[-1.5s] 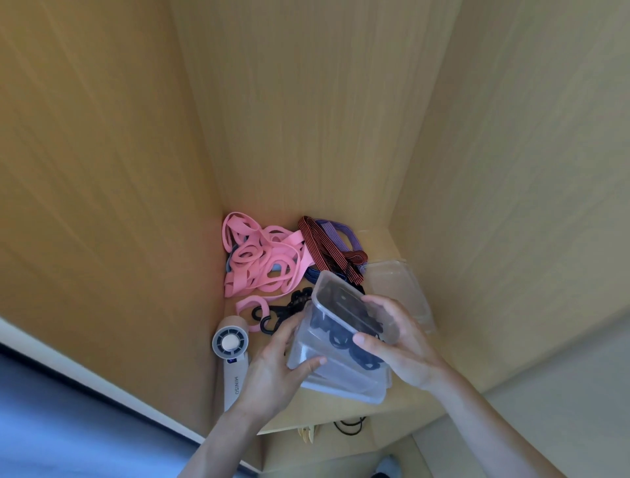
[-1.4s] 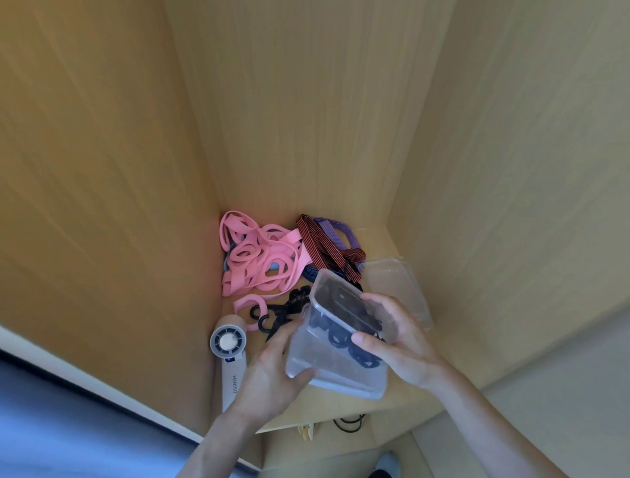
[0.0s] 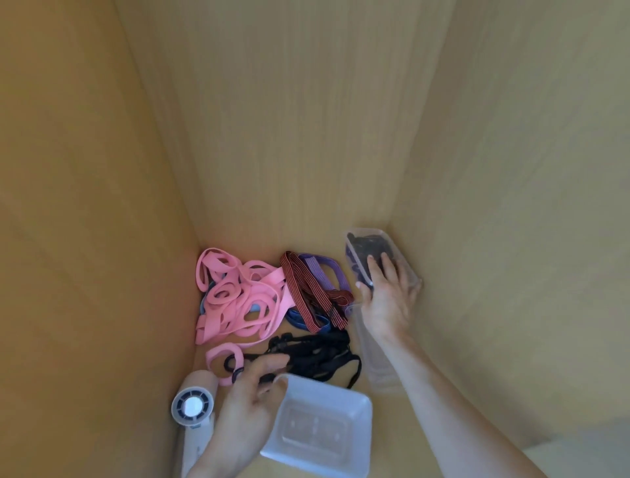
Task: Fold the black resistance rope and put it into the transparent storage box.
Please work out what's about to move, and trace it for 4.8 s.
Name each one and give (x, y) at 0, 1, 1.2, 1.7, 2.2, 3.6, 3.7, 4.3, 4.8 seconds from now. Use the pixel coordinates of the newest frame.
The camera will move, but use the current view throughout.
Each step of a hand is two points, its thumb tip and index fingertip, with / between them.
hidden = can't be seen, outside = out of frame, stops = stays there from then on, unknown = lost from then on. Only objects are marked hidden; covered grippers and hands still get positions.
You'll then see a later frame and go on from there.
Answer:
lidded clear box containing black straps: (379, 261) (416, 278) (401, 271) (375, 267) (371, 276) (372, 286) stops
black resistance rope with hooks: (305, 359) (305, 359) (305, 359) (305, 359) (305, 359) (278, 371) (277, 373) (271, 374) (302, 339)
left hand: (282, 380)/(289, 363) (378, 321)/(369, 298) (382, 327)/(370, 309) (310, 336)/(312, 314) (261, 397)/(270, 369) (245, 464)/(251, 422) (239, 468)/(246, 425) (224, 455)/(236, 422) (249, 392)/(263, 372)
right hand: (361, 283)/(372, 260) (426, 300)/(422, 293) (408, 293)/(411, 276) (369, 295)/(371, 274) (364, 305)/(365, 285) (260, 387)/(257, 375) (271, 394)/(272, 376) (267, 380)/(268, 374) (287, 286)/(284, 294)

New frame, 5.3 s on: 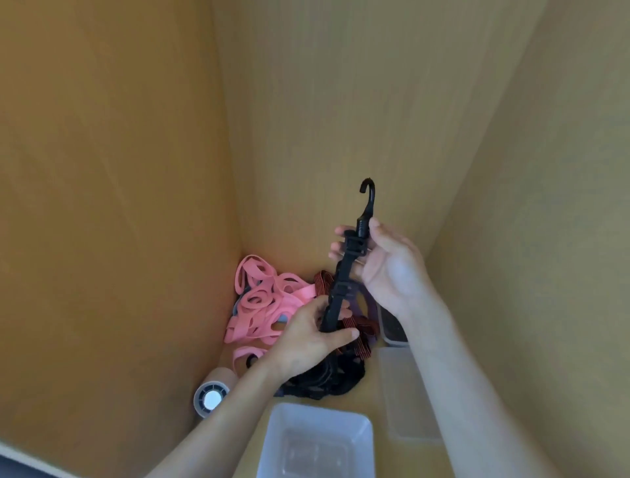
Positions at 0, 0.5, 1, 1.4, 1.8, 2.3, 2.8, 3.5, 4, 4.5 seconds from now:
black resistance rope with hooks: (337, 301) (323, 253) (306, 214) (318, 218) (336, 242) (331, 248) (318, 294) (317, 325) (328, 296) (340, 285)
left hand: (358, 331)/(350, 307) (323, 268)/(316, 269) (302, 216)/(312, 213) (310, 211)/(332, 186) (325, 209)/(361, 189) (327, 204)/(365, 184) (286, 244)/(316, 230) (296, 296)/(313, 291) (272, 263)/(280, 245) (267, 271)/(262, 256)
right hand: (365, 222)/(355, 228) (437, 199)/(414, 201) (389, 265)/(392, 260) (359, 301)/(357, 296) (329, 314)/(319, 315) (303, 321)/(294, 329) (339, 334)/(354, 346) (346, 335)/(338, 331) (390, 329)/(383, 308) (420, 301)/(413, 288)

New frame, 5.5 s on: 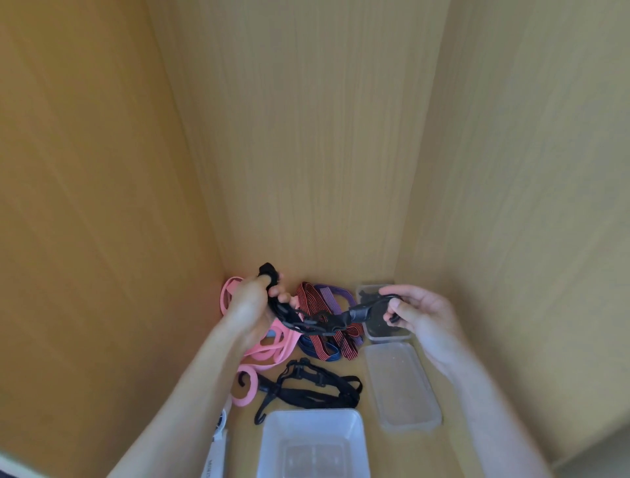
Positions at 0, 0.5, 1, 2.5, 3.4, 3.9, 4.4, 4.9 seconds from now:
black resistance rope with hooks: (317, 320) (327, 342) (340, 334) (325, 326) (320, 323) (338, 352) (353, 358) (357, 352)
left hand: (270, 278)/(283, 277) (319, 312)/(327, 290) (352, 341)/(349, 307) (313, 298)/(338, 300) (304, 274)/(313, 287) (313, 287)/(320, 295) (304, 293)/(302, 300) (309, 297)/(305, 301)
right hand: (391, 305)/(380, 293) (360, 313)/(348, 304) (347, 303)/(339, 295) (349, 295)/(342, 290) (331, 297)/(331, 285) (307, 304)/(308, 315) (322, 311)/(321, 330) (309, 323)/(314, 324)

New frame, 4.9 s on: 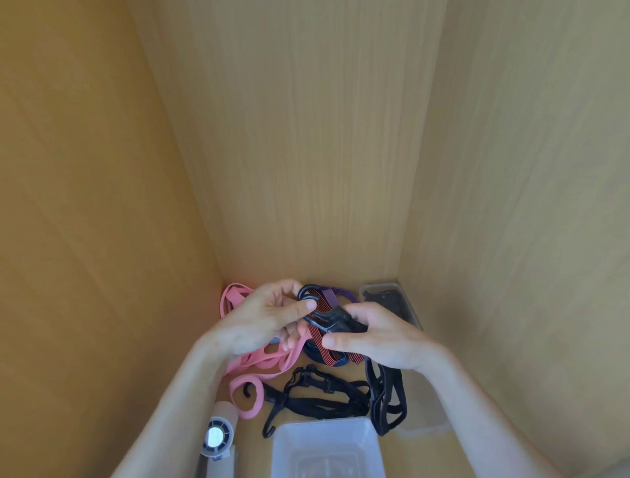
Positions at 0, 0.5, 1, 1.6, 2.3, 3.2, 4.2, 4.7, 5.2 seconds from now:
black resistance rope with hooks: (371, 363) (372, 367) (358, 361) (381, 359) (339, 331) (371, 324) (376, 351) (386, 417) (367, 409)
left hand: (316, 305)/(312, 309) (308, 311)/(304, 323) (312, 301)/(314, 310) (305, 309)/(307, 313) (330, 328)/(332, 343) (346, 337)/(350, 353) (351, 330)/(363, 343) (363, 390)/(346, 393) (347, 383)/(339, 400)
right hand: (319, 335)/(323, 333) (318, 350)/(330, 345) (344, 328)/(355, 338) (354, 330)/(354, 344) (342, 340)/(339, 306) (370, 334)/(374, 304) (366, 364)/(352, 363) (375, 404)/(370, 407) (376, 387)/(349, 379)

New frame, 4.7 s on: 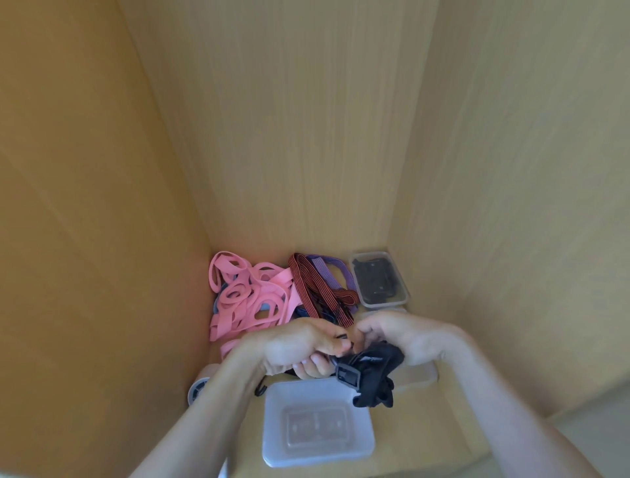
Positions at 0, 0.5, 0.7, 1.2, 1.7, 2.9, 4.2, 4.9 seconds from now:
black resistance rope with hooks: (371, 372) (353, 365) (337, 338) (314, 361) (328, 381) (290, 428) (290, 423) (297, 420)
left hand: (350, 348)/(333, 350) (334, 343)/(326, 359) (317, 322)/(313, 339) (307, 346)/(301, 358) (278, 374)/(286, 375) (310, 450)/(281, 396) (308, 429)/(293, 391) (310, 417)/(290, 387)
right hand: (361, 361)/(356, 364) (362, 345)/(337, 339) (330, 352)/(319, 314) (326, 371)/(309, 343) (323, 386)/(319, 355) (290, 410)/(287, 403) (295, 412)/(301, 425) (311, 335)/(302, 331)

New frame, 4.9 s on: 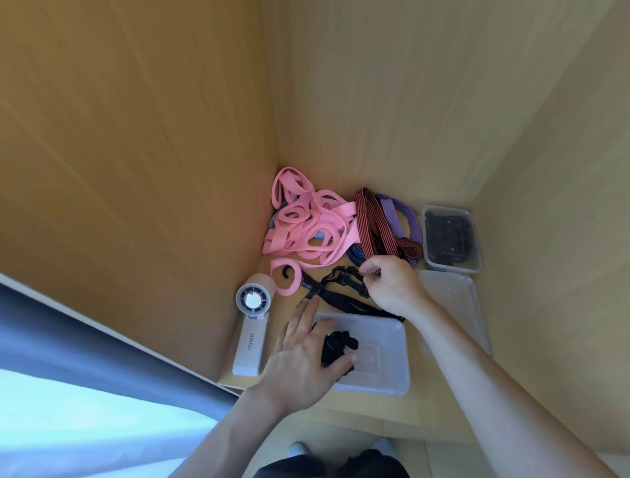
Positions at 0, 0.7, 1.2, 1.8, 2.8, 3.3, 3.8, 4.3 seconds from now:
black resistance rope with hooks: (345, 293) (333, 280) (394, 242) (508, 150) (560, 124) (507, 177) (504, 224) (453, 220)
left hand: (351, 353)/(335, 319) (291, 346)/(300, 330) (340, 295)/(343, 275) (418, 227)/(409, 237) (351, 248)/(340, 242) (364, 226)/(384, 216) (394, 187)/(408, 222) (391, 239)/(405, 233)
right hand: (367, 277)/(358, 270) (351, 262)/(352, 260) (405, 189)/(402, 196) (495, 130)/(496, 124) (614, 49)/(584, 66) (453, 140)/(449, 160) (396, 232)/(395, 237) (396, 243)/(395, 202)

